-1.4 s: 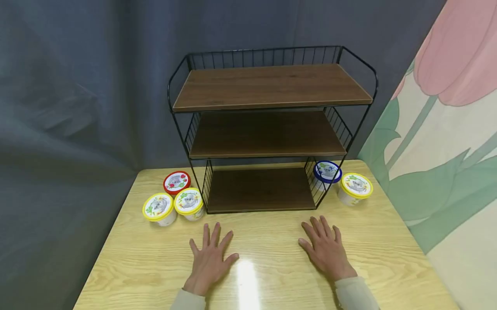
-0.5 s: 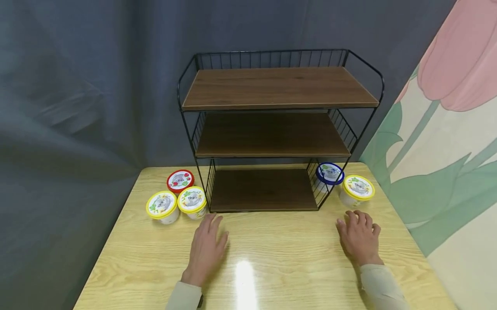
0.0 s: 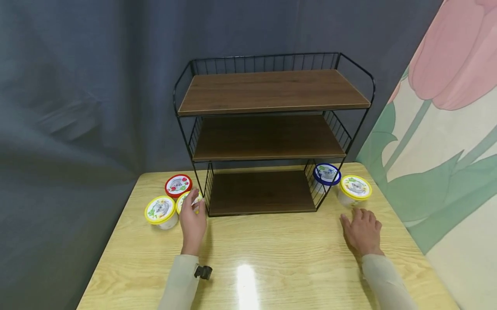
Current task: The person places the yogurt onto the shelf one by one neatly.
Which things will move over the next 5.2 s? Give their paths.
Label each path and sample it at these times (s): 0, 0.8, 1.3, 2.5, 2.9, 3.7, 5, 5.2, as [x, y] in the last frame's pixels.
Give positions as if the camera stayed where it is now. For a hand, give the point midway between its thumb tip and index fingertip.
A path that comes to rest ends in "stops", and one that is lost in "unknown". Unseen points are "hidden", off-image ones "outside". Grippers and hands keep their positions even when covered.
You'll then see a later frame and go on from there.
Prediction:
yogurt cup with yellow lid: [354, 189] [354, 189] [355, 188] [352, 195] [351, 195] [350, 196] [348, 196] [346, 200]
left hand: [206, 194] [209, 193] [210, 195] [210, 196] [210, 197] [236, 222] [232, 223] [231, 223]
right hand: [356, 214] [365, 199] [366, 193] [355, 199] [355, 199] [355, 198] [352, 203] [351, 205]

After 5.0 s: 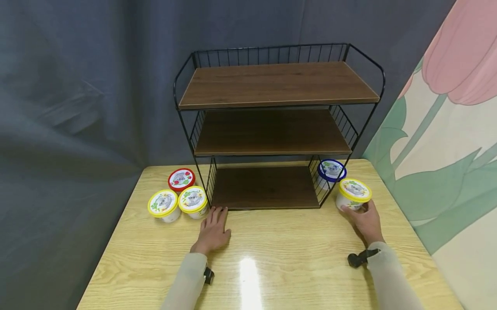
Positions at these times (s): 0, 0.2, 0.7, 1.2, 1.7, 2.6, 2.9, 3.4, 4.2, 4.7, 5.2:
yogurt cup with yellow lid: [353, 194] [351, 197] [354, 196] [349, 183] [322, 160] [282, 134] [277, 136] [255, 132] [234, 131] stops
right hand: [357, 201] [356, 203] [357, 202] [351, 190] [323, 167] [286, 141] [281, 143] [262, 141] [240, 139] stops

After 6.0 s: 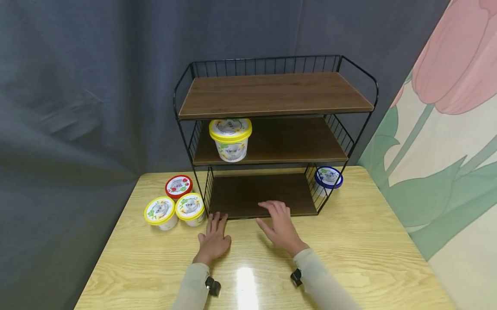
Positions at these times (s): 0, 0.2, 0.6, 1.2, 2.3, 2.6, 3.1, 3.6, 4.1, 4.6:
right hand: [264, 211] [284, 216] [323, 219] [346, 205] [335, 194] [335, 195] [339, 184] [334, 175] [332, 181] [336, 196]

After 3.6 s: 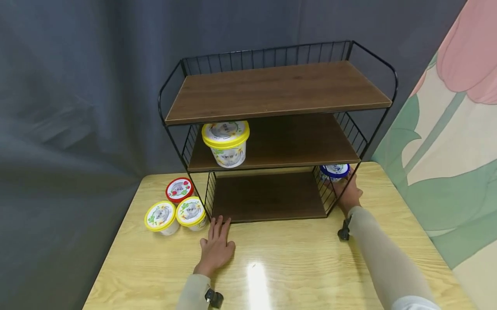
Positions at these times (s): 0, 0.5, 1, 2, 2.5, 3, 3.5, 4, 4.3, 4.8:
yogurt cup with blue lid: [334, 174] [335, 175] [341, 187] [354, 212] [353, 220] [351, 213] [347, 192] [320, 144] [310, 133] [307, 133]
right hand: [345, 173] [343, 179] [347, 196] [356, 217] [353, 225] [352, 220] [348, 202] [327, 158] [318, 143] [313, 141]

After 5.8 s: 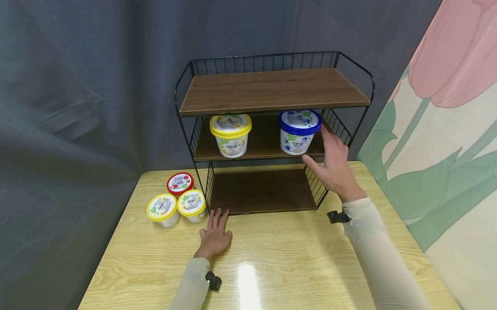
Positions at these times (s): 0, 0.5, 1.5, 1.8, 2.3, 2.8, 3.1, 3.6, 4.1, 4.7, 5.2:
left hand: [234, 220] [233, 220] [233, 220] [234, 219] [234, 220] [232, 223] [224, 226] [194, 233] [168, 221] [163, 213] [166, 209]
right hand: [315, 143] [317, 198] [334, 190] stops

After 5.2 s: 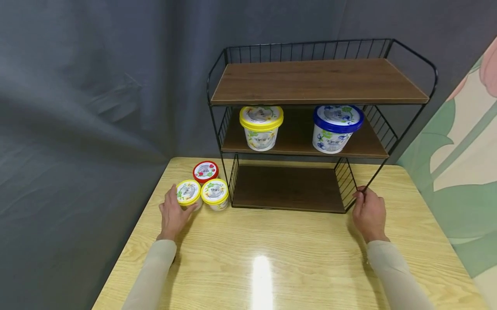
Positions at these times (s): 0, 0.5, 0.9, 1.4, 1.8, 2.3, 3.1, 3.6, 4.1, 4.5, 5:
yogurt cup with yellow lid: [189, 195] [185, 199] [187, 200] [189, 196] [188, 195] [184, 204] [225, 233] [262, 225] [285, 214] [312, 214] [313, 202]
left hand: [191, 195] [184, 205] [187, 204] [184, 195] [186, 193] [182, 200] [232, 231] [260, 226] [277, 219] [304, 209] [313, 206]

